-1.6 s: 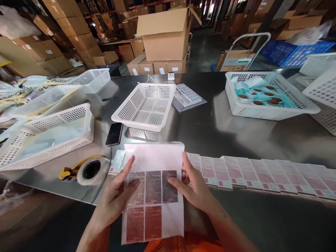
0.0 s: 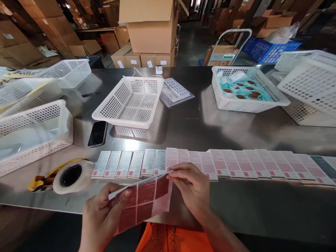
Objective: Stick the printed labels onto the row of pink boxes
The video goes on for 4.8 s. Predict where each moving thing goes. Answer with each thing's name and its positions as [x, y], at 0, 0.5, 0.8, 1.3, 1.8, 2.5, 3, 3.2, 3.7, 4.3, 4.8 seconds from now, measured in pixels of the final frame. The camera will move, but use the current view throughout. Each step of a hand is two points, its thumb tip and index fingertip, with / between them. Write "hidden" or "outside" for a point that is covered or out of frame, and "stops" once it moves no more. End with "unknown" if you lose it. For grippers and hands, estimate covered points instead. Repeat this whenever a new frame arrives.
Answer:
white label backing sheet: [143, 200] [127, 189] [126, 206] [149, 203] [154, 198] [156, 194] [157, 195] [157, 195] [157, 196] [159, 203] [159, 221]
silver printed label: [162, 186] [175, 164] [180, 154] [176, 152] [172, 150] [170, 150] [171, 150] [171, 150] [172, 151] [177, 152] [180, 162]
silver printed label: [146, 192] [122, 173] [133, 183] [154, 204] [158, 202] [159, 197] [159, 198] [159, 198] [158, 198] [160, 197] [155, 202]
silver printed label: [129, 197] [112, 174] hidden hidden hidden hidden hidden hidden hidden hidden hidden
silver printed label: [144, 212] [125, 201] hidden hidden hidden hidden hidden hidden hidden hidden hidden
left hand: [127, 189]/[125, 194] [114, 163]/[111, 168] [145, 161]/[144, 179] [168, 163]/[166, 173] [168, 162]/[166, 174] [167, 162]/[168, 173] [166, 163]/[167, 173] [167, 163]/[168, 173] [167, 163]/[167, 173] [167, 163]/[164, 171] [160, 163]/[153, 176]

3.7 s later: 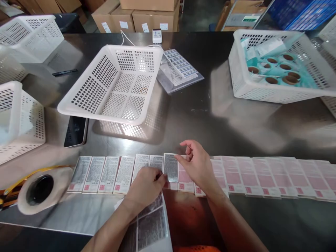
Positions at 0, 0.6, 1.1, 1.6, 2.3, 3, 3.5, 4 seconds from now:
white label backing sheet: [149, 224] [151, 236] outside [197, 248] outside outside outside outside
silver printed label: [151, 228] [153, 226] [146, 235] [198, 228] [206, 244] outside outside outside
silver printed label: hidden hidden hidden [174, 225] [182, 249] outside outside hidden
left hand: [163, 174]/[163, 188] [164, 174]/[159, 187] [154, 179]/[144, 199] [186, 225]/[166, 182] [196, 236]/[178, 196] [208, 247]/[187, 211] outside/[191, 230] outside/[200, 244]
right hand: [178, 155]/[181, 147] [176, 172]/[174, 156] [173, 185]/[172, 162] [215, 226]/[207, 210] [226, 231]/[223, 236] [237, 234]/[240, 244] [243, 239]/[241, 251] [231, 236]/[229, 232]

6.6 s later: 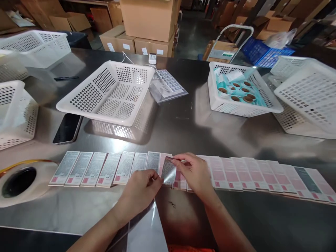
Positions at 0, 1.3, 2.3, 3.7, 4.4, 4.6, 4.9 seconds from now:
white label backing sheet: [144, 230] [148, 212] [148, 212] [165, 216] [175, 241] [176, 243] [183, 226]
silver printed label: [169, 172] [167, 169] [167, 169] [162, 167] stops
silver printed label: hidden hidden hidden [154, 191] [171, 220] [172, 223] [165, 219]
silver printed label: hidden hidden hidden [158, 226] outside outside hidden
left hand: [161, 177]/[159, 189] [158, 170]/[157, 183] [158, 170]/[156, 182] [162, 172]/[154, 169] [170, 199]/[162, 209] [170, 203]/[166, 208] [168, 197]/[165, 189]
right hand: [173, 159]/[172, 158] [167, 153]/[167, 156] [168, 154]/[167, 156] [182, 195]/[179, 182] [190, 207]/[186, 212] [193, 210]/[187, 216] [178, 241]/[167, 230]

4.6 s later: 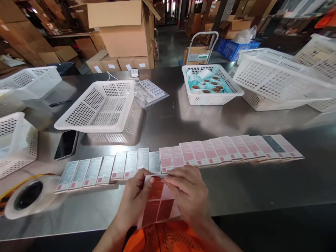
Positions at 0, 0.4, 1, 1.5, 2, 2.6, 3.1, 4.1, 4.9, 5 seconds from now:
white label backing sheet: [159, 202] [166, 192] [138, 214] [147, 204] [155, 205] [159, 193] [159, 192] [160, 195] [162, 203] [162, 204]
silver printed label: [155, 189] [152, 190] [178, 153] [170, 151] [166, 157] [165, 154] [165, 154] [166, 154] [168, 157] [167, 157]
left hand: [154, 176]/[153, 183] [151, 172]/[152, 171] [153, 163]/[153, 172] [164, 159]/[163, 149] [165, 165]/[162, 177] [163, 161]/[160, 171] stops
right hand: [169, 175]/[164, 180] [161, 201]/[155, 199] [179, 162]/[186, 154] [173, 159]/[180, 151] [168, 146]/[173, 151] [166, 145]/[170, 150] [166, 145]/[170, 150] [168, 149]/[170, 142] [165, 153]/[168, 142] [165, 153]/[168, 142]

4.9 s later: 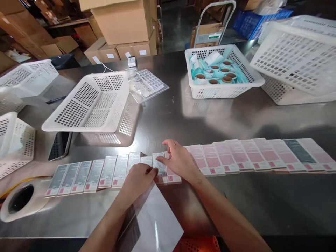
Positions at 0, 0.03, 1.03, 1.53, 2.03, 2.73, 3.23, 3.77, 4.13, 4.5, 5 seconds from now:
white label backing sheet: [150, 220] [149, 221] [138, 235] [132, 234] [143, 205] [143, 201] [144, 246] [153, 222] [155, 215] [154, 214] [141, 180]
silver printed label: hidden hidden hidden hidden [142, 226] [144, 242] outside [167, 234] [171, 225] [171, 226] outside
left hand: [154, 167]/[149, 181] [154, 167]/[149, 181] [141, 170]/[134, 188] [120, 169]/[120, 186] [121, 175]/[120, 158] [124, 251]/[127, 210] [127, 231]/[122, 249] [152, 224]/[155, 215] [154, 220]/[154, 217] [153, 222]/[152, 224] [126, 180]/[126, 173]
right hand: [158, 158]/[163, 146] [159, 158]/[163, 146] [164, 182]/[157, 156] [153, 205]/[154, 172] [169, 198]/[175, 182] [165, 221]/[170, 198] outside/[164, 236] [184, 212]/[182, 215] [187, 202]/[185, 202] [190, 202]/[186, 211] outside

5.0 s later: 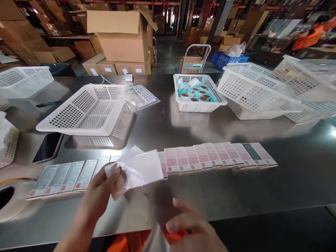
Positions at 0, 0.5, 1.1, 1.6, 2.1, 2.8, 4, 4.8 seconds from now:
white label backing sheet: [135, 170] [136, 219] [138, 203] [145, 201] [148, 202] [147, 200] [146, 201] [140, 218]
silver printed label: [156, 239] [167, 162] [161, 157] [161, 158] [161, 160] [160, 159] [161, 159] [161, 162]
left hand: [123, 168]/[122, 166] [131, 204]/[124, 213] [159, 162]/[155, 173] [157, 163]/[154, 174] [156, 166]/[155, 177] [156, 166]/[152, 174] [156, 167]/[151, 173] [156, 170]/[149, 179]
right hand: outside [166, 163]/[176, 153] [161, 160]/[169, 151] [163, 150]/[165, 152] [162, 151]/[164, 154] [162, 152]/[164, 155] [164, 151]/[164, 144] [164, 169]/[161, 152]

